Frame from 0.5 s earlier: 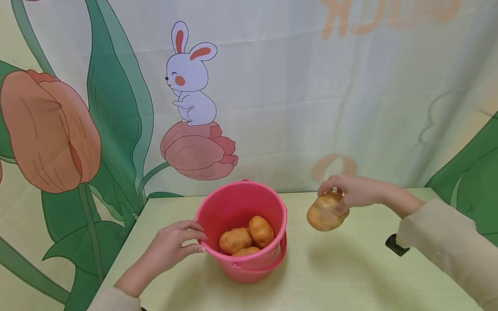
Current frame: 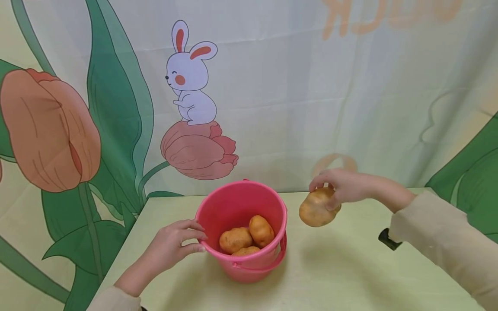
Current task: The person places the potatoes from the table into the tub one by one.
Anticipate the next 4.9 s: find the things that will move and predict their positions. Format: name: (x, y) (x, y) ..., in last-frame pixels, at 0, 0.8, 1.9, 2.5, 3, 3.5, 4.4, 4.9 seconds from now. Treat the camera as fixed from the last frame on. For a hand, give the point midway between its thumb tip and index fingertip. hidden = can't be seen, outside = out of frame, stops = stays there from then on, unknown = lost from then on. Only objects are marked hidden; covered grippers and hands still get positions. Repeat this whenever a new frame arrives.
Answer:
light brown potato: (319, 207) (303, 197) (275, 200) (265, 212) (264, 220) (264, 227) (263, 234) (263, 234)
right hand: (315, 196) (299, 188) (272, 191) (261, 205) (259, 211) (259, 217) (257, 226) (259, 225)

